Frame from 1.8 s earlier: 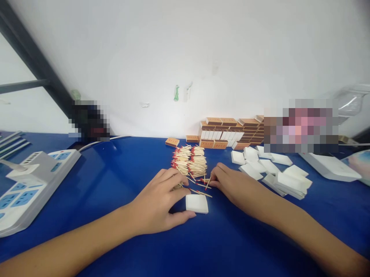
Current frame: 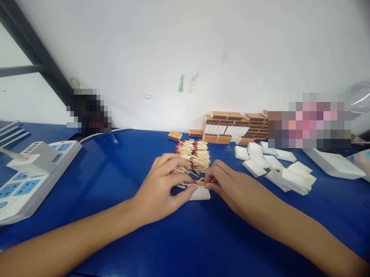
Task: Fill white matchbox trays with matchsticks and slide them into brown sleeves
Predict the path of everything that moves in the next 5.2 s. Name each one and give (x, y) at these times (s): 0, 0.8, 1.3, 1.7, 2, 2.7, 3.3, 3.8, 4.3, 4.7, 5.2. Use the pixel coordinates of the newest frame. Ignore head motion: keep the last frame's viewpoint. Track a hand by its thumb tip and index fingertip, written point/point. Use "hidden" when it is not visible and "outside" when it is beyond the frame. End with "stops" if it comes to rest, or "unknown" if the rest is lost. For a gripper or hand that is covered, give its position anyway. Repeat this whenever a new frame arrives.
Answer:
small bunch of red-tipped matchsticks: (201, 183) (197, 193) (199, 191) (197, 193) (197, 192) (196, 189) (196, 191) (196, 192) (196, 193) (198, 195) (199, 195)
left hand: (195, 185)/(193, 184) (187, 176)/(187, 179) (194, 187)/(193, 188) (192, 191)/(190, 185) (196, 201)/(193, 184) (195, 197)/(191, 184) (194, 197)/(192, 184) (195, 198)/(192, 185) (196, 198)/(194, 185) (196, 200)/(195, 186) (196, 201)/(195, 187)
right hand: (207, 181)/(209, 186) (200, 191)/(202, 190) (204, 183)/(200, 184) (204, 187)/(200, 188) (196, 191)/(196, 194) (204, 192)/(205, 196) (203, 192)/(205, 199) (203, 190)/(203, 195) (202, 190)/(201, 193) (202, 190)/(204, 195) (203, 190)/(204, 192)

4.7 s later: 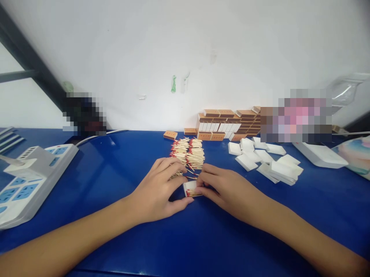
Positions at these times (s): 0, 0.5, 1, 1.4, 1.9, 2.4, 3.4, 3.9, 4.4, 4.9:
white matchbox tray: (193, 189) (194, 189) (195, 187) (194, 192) (197, 198) (197, 199) (197, 199) (196, 197) (193, 188) (196, 194)
small bunch of red-tipped matchsticks: (194, 192) (195, 192) (196, 191) (194, 196) (196, 202) (196, 203) (196, 203) (195, 201) hidden hidden
small bunch of red-tipped matchsticks: hidden hidden (199, 177) (199, 177) (199, 177) (199, 178) (199, 177) (202, 180) (195, 185) (195, 195)
left hand: (192, 198)/(190, 184) (192, 198)/(191, 184) (192, 196)/(191, 182) (192, 200)/(189, 185) (193, 207)/(191, 191) (194, 210)/(192, 193) (193, 208)/(192, 193) (193, 207)/(193, 191) (192, 196)/(189, 183) (194, 202)/(193, 189)
right hand: (198, 188)/(200, 192) (199, 187)/(200, 190) (208, 171)/(209, 174) (211, 169)/(214, 173) (214, 175)/(214, 179) (210, 172)/(206, 174) (202, 176)/(206, 178) (207, 175)/(208, 180) (201, 183)/(203, 187) (196, 193)/(198, 192)

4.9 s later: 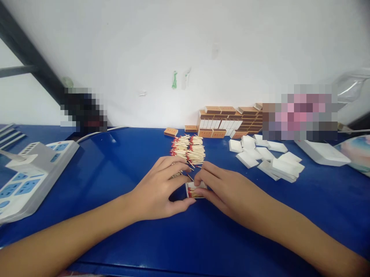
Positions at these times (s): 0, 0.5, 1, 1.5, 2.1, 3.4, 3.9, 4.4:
white matchbox tray: (196, 190) (197, 195) (197, 199) (197, 197) (193, 187) (197, 195) (195, 188) (194, 185)
red-tipped matchstick: (190, 178) (190, 178) (194, 180) (201, 175) (196, 177) hidden hidden hidden
left hand: (194, 198)/(193, 185) (195, 203)/(194, 188) (195, 208)/(192, 194) (196, 205)/(192, 191) (193, 195)/(189, 183) (195, 203)/(193, 190) (193, 196)/(190, 183) (193, 193)/(189, 180)
right hand: (196, 189)/(198, 189) (196, 190)/(199, 195) (198, 179)/(202, 183) (205, 173)/(209, 171) (203, 176)/(206, 179) (200, 167)/(204, 173) (210, 165)/(214, 169) (203, 182)/(205, 186)

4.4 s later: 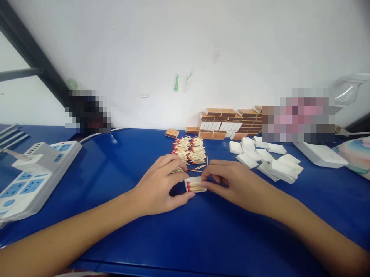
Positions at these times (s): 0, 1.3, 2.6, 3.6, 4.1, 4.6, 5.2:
red-tipped matchstick: (199, 167) (199, 169) (197, 191) hidden hidden hidden hidden
red-tipped matchstick: (207, 160) (207, 160) (207, 160) (207, 160) (207, 160) (211, 166) (194, 186)
right hand: (204, 182)/(206, 186) (207, 167)/(209, 172) (201, 185)/(201, 192) (201, 173)/(204, 177) (212, 165)/(212, 165) (213, 164)/(214, 167) (197, 184)/(197, 189)

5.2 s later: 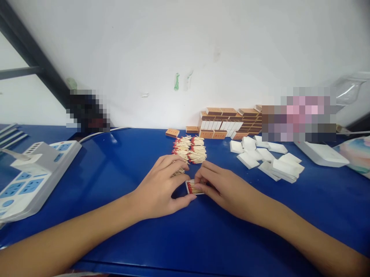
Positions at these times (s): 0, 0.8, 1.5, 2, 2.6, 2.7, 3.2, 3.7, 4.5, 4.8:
small bunch of red-tipped matchsticks: hidden (196, 160) (200, 162) (201, 162) (209, 159) (208, 160) (198, 178) (195, 182) stops
right hand: (198, 183)/(198, 188) (199, 162)/(195, 161) (204, 163)/(208, 166) (205, 164)/(210, 166) (212, 159)/(215, 162) (213, 160)/(215, 163) (201, 176)/(205, 181) (199, 180)/(202, 185) (201, 181)/(203, 186) (192, 187)/(203, 191)

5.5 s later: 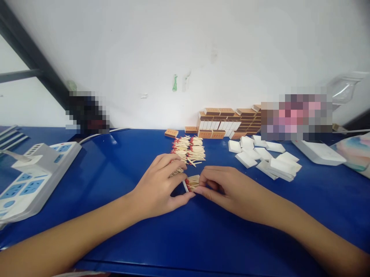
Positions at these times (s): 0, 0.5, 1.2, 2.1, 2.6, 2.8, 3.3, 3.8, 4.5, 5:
right hand: (197, 188)/(212, 195) (202, 180)/(210, 186) (199, 185)/(204, 190) (202, 182)/(207, 187) (206, 181)/(210, 188) (203, 182)/(206, 186) (200, 174)/(199, 178) (196, 162)/(199, 166) (202, 165)/(203, 166) (204, 166)/(206, 170)

